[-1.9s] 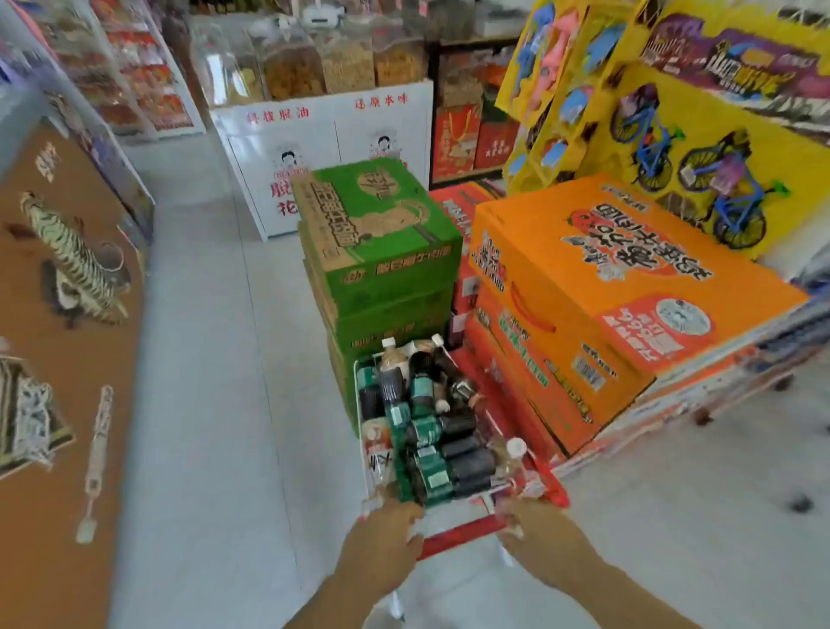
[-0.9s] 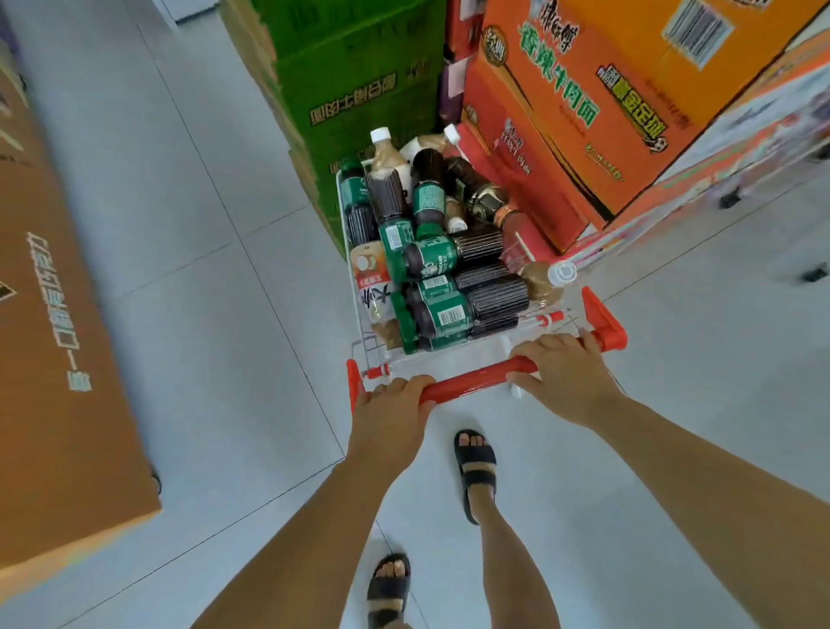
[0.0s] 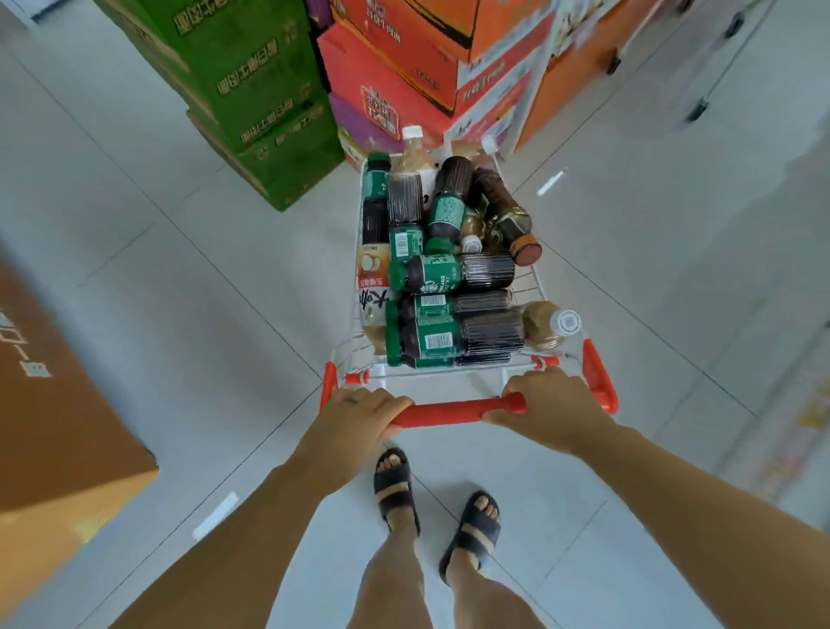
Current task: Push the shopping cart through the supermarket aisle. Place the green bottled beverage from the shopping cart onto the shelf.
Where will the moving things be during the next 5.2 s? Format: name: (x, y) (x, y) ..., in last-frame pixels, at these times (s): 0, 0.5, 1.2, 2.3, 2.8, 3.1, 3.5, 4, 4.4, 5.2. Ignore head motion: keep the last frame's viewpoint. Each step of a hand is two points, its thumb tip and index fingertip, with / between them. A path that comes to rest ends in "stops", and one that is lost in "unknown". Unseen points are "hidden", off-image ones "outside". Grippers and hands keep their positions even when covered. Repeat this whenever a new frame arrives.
shopping cart with red handle: (460, 311) (589, 302) (786, 273) outside outside outside outside outside stops
green-label Starbucks Americano bottle: (454, 272) (454, 272) (454, 272) (454, 272) (454, 272) (454, 272) (454, 272) outside outside hidden
green-label Starbucks Americano bottle: (456, 337) (456, 337) (456, 337) (456, 337) (456, 337) (456, 337) (456, 337) outside outside outside
left hand: (400, 422)/(410, 398) (529, 359)/(544, 346) (765, 264)/(773, 259) outside outside outside outside outside outside unknown
right hand: (479, 411)/(506, 411) (615, 394)/(628, 408) outside outside outside outside outside outside outside outside

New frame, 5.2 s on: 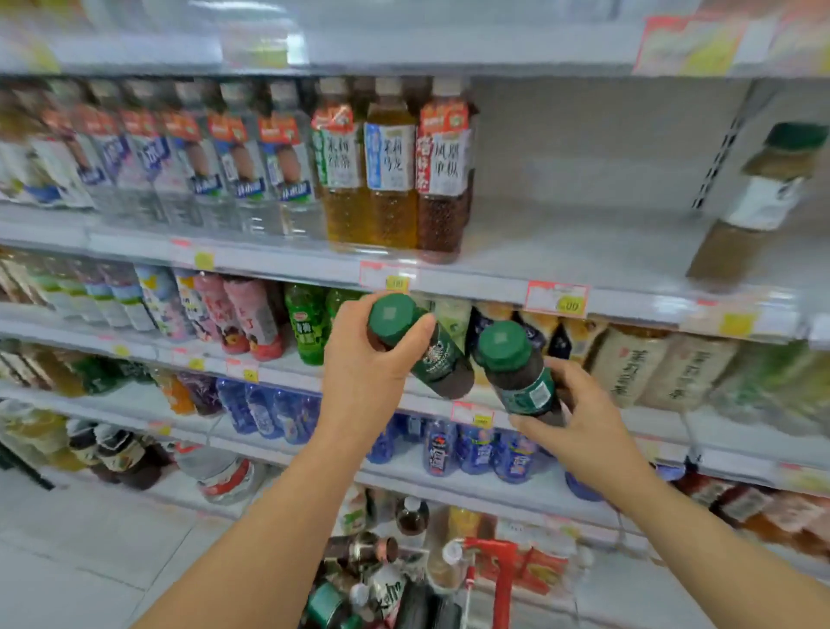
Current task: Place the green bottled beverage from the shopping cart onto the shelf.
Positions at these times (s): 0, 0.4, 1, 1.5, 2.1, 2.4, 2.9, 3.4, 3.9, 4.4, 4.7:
green-label Starbucks Americano bottle: (423, 348) (563, 205) (573, 223) (573, 215) (633, 204) (660, 183) stops
green-label Starbucks Americano bottle: (521, 376) (656, 210) (646, 210) (715, 189) stops
green-label Starbucks Americano bottle: outside outside outside outside outside outside outside outside outside (436, 430) (552, 252)
green-label Starbucks Americano bottle: outside outside outside outside outside outside outside outside outside (526, 384) (715, 258)
Starbucks caffe latte bottle: (756, 208) (756, 208) (756, 208) (756, 208) (796, 193) (818, 171) stops
left hand: (428, 317)/(408, 304) (667, 146)/(642, 110) (664, 126)/(634, 132) (636, 218)/(597, 167) (685, 214)/(653, 157) (574, 337)/(581, 326) (363, 616)/(358, 586) outside/(332, 607) outside/(328, 606) (437, 456)/(422, 407) (590, 284)/(568, 231)
right hand: (507, 419)/(520, 366) (635, 239)/(677, 174) (637, 212)/(663, 176) (766, 223)/outside (743, 237)/(795, 192) (631, 359)/(634, 333) (452, 572)/(438, 552) (407, 607)/(381, 604) outside/(397, 596) (514, 422)/(525, 376) (660, 298)/(700, 249)

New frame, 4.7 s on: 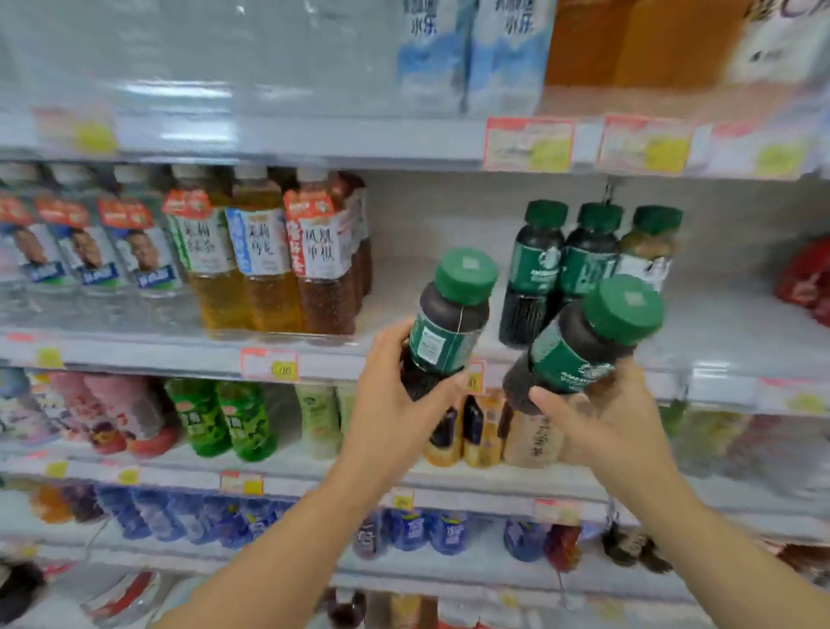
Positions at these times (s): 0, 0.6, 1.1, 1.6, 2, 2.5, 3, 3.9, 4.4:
green-label Starbucks Americano bottle: (445, 327) (536, 246) (531, 248) (537, 244) (539, 235) (544, 220) stops
green-label Starbucks Americano bottle: (580, 345) (626, 260) (590, 261) (595, 253) (589, 240) (607, 232) stops
left hand: (465, 378)/(439, 323) (554, 292)/(526, 242) (545, 281)/(531, 245) (591, 303)/(516, 232) (583, 281)/(511, 223) (513, 340)/(525, 311) outside outside outside
right hand: (530, 394)/(563, 339) (564, 306)/(602, 258) (551, 297)/(605, 242) (613, 327)/(683, 273) (608, 321)/(652, 263) (550, 376)/(549, 352) outside outside outside

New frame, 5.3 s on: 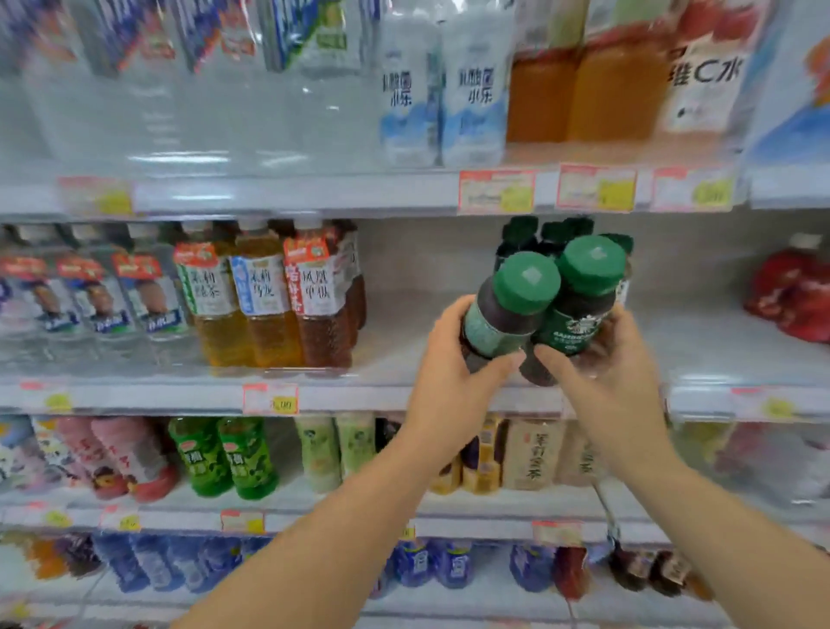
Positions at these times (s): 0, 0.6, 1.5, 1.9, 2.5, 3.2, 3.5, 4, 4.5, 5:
green-label Starbucks Americano bottle: (503, 311) (514, 285) (533, 271) (534, 278) stops
green-label Starbucks Americano bottle: (575, 311) (567, 293) (577, 276) (580, 254) stops
green-label Starbucks Americano bottle: outside outside outside outside outside outside outside outside (583, 335) (575, 298)
left hand: (521, 354)/(502, 297) (536, 300)/(516, 282) (563, 301)/(505, 249) (404, 490)/(417, 478) outside outside outside (267, 614)/(236, 576) (611, 358)/(593, 278) (569, 318)/(528, 265)
right hand: (535, 349)/(570, 296) (548, 307)/(584, 270) (606, 338)/(624, 293) (452, 479)/(445, 474) outside outside outside outside/(238, 620) (560, 364)/(577, 310) (560, 321)/(588, 279)

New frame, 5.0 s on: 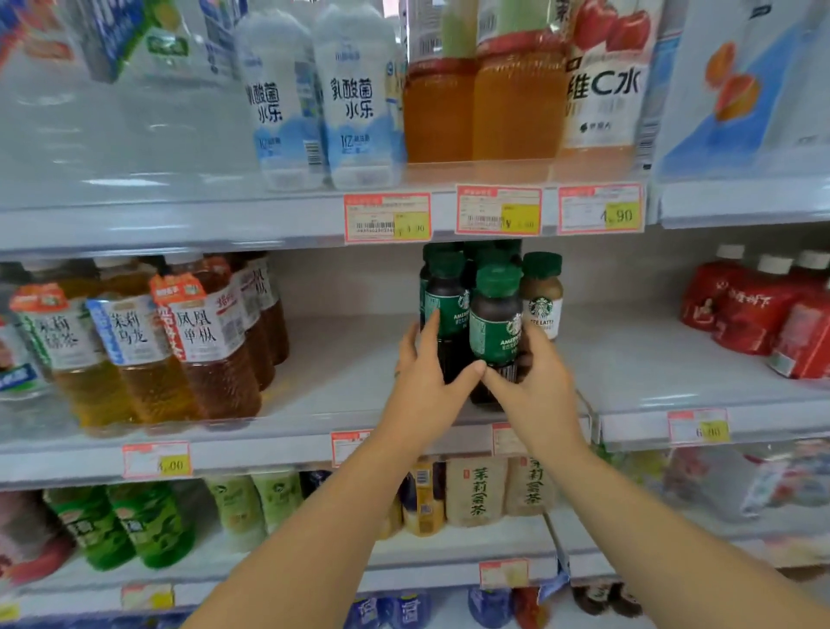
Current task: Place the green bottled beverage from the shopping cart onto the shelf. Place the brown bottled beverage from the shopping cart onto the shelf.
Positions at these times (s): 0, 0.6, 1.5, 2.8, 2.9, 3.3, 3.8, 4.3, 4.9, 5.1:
dark brown coffee bottle with copper cap: outside outside outside outside outside (598, 436) (670, 336) (612, 299) (596, 288) (602, 291)
left hand: (483, 358)/(439, 301) (488, 354)/(440, 289) outside outside outside (554, 541)/(545, 420) (545, 415)/(546, 385) (537, 401)/(543, 387) (533, 405)/(543, 381) (510, 440)/(527, 418)
right hand: (476, 361)/(503, 313) (492, 365)/(514, 303) outside outside outside/(219, 624) (525, 523)/(523, 469) (647, 367)/(675, 321) (596, 314)/(612, 299) (579, 332)/(611, 299) (601, 400)/(604, 366)

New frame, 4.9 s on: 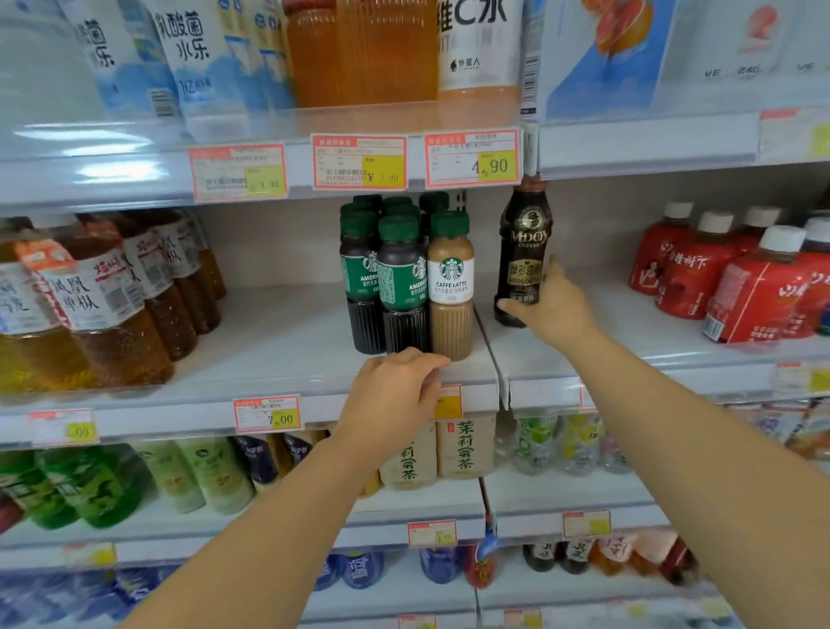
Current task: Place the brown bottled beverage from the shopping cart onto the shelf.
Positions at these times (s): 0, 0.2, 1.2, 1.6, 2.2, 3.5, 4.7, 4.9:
light brown coconut latte bottle with white cap: hidden hidden outside outside outside (226, 303) (290, 262) (287, 265)
light brown coconut latte bottle with white cap: hidden hidden outside outside outside (161, 303) (239, 264) (238, 267)
left hand: (436, 375)/(451, 351) (403, 411)/(424, 389) outside outside outside (211, 279)/(168, 249) (278, 312)/(266, 268) (276, 304)/(260, 265)
right hand: (502, 301)/(541, 265) (493, 370)/(498, 334) outside outside outside (230, 298)/(263, 236) (291, 284)/(310, 266) (295, 282)/(304, 264)

